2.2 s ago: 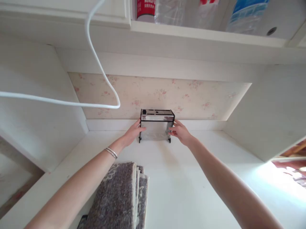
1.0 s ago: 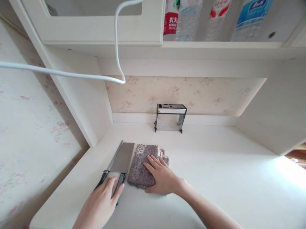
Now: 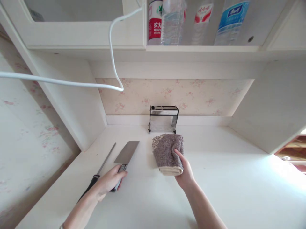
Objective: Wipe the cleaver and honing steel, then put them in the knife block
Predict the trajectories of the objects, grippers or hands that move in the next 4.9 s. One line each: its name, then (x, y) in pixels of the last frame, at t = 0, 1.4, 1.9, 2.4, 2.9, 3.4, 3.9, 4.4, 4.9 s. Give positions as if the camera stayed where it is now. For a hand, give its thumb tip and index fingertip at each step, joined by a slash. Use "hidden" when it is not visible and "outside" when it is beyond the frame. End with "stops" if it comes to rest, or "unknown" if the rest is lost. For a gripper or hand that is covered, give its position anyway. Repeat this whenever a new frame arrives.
cleaver with dark handle: (124, 160) hidden (156, 156) (162, 164) (156, 148) (158, 145) (161, 146) (160, 174) (154, 150)
gray-brown folded towel: (168, 153) (158, 169) (164, 162) (186, 154) (203, 152) (160, 173) (165, 166) (182, 157) (207, 153)
right hand: (175, 151)/(171, 149) (154, 167)/(155, 159) (165, 157)/(165, 151) (187, 148)/(185, 146) (209, 148)/(202, 143) (162, 165)/(161, 156) (165, 160)/(165, 153) (182, 150)/(178, 148) (215, 150)/(210, 145)

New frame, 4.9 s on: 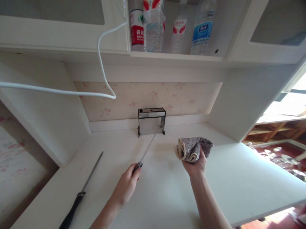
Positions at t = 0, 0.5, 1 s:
cleaver with dark handle: (145, 154) (159, 159) (162, 164)
gray-brown folded towel: (193, 149) (189, 151) (186, 151)
left hand: (141, 167)/(142, 172) (161, 172)/(158, 170) (173, 178)/(168, 177)
right hand: (199, 145)/(195, 141) (198, 146)/(189, 141) (195, 147)/(185, 143)

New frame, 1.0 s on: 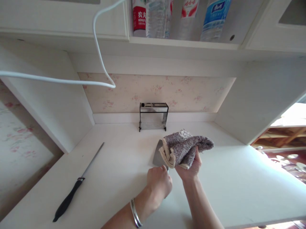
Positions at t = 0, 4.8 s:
cleaver with dark handle: (159, 159) (152, 166)
black-handled honing steel: (81, 179) (137, 187)
gray-brown folded towel: (185, 149) (114, 152)
left hand: (169, 174)/(165, 173) (109, 144)/(118, 142)
right hand: (194, 146)/(184, 140) (138, 207)/(131, 195)

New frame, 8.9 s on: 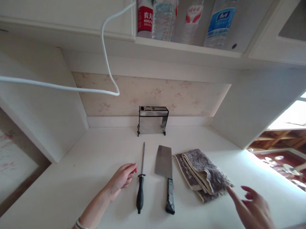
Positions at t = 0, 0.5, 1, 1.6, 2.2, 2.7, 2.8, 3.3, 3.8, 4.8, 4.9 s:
cleaver with dark handle: (166, 172) (166, 172) (165, 171) (183, 140) (175, 95) (170, 96) (170, 96) (165, 101) (162, 114) (166, 109) (166, 109)
black-handled honing steel: (142, 176) (142, 176) (142, 176) (142, 176) (142, 176) (142, 176) (142, 176) (142, 176) (142, 176) (149, 163) (149, 131)
left hand: (137, 164)/(136, 173) (139, 168)/(138, 177) (140, 168)/(140, 179) (139, 169)/(139, 178) (139, 168)/(139, 178) (140, 167)/(139, 178) (140, 168)/(139, 178) (140, 168)/(140, 178) (140, 173)/(142, 178) (150, 164)/(152, 166) (153, 135)/(153, 132)

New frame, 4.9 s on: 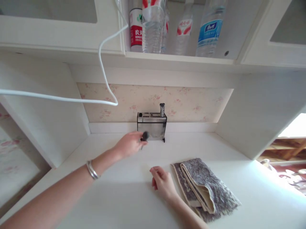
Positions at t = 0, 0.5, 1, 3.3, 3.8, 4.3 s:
steel knife block with black frame: (152, 126) (152, 126) (152, 126) (171, 125) (179, 128) (187, 131)
black-handled honing steel: (144, 138) (142, 90) (149, 92) (191, 118) stops
left hand: (147, 143)/(147, 140) (145, 87)/(142, 87) (151, 90)/(150, 90) unknown
right hand: (152, 169)/(150, 175) (149, 177)/(146, 184) (147, 178)/(145, 185) (183, 122)/(183, 116) unknown

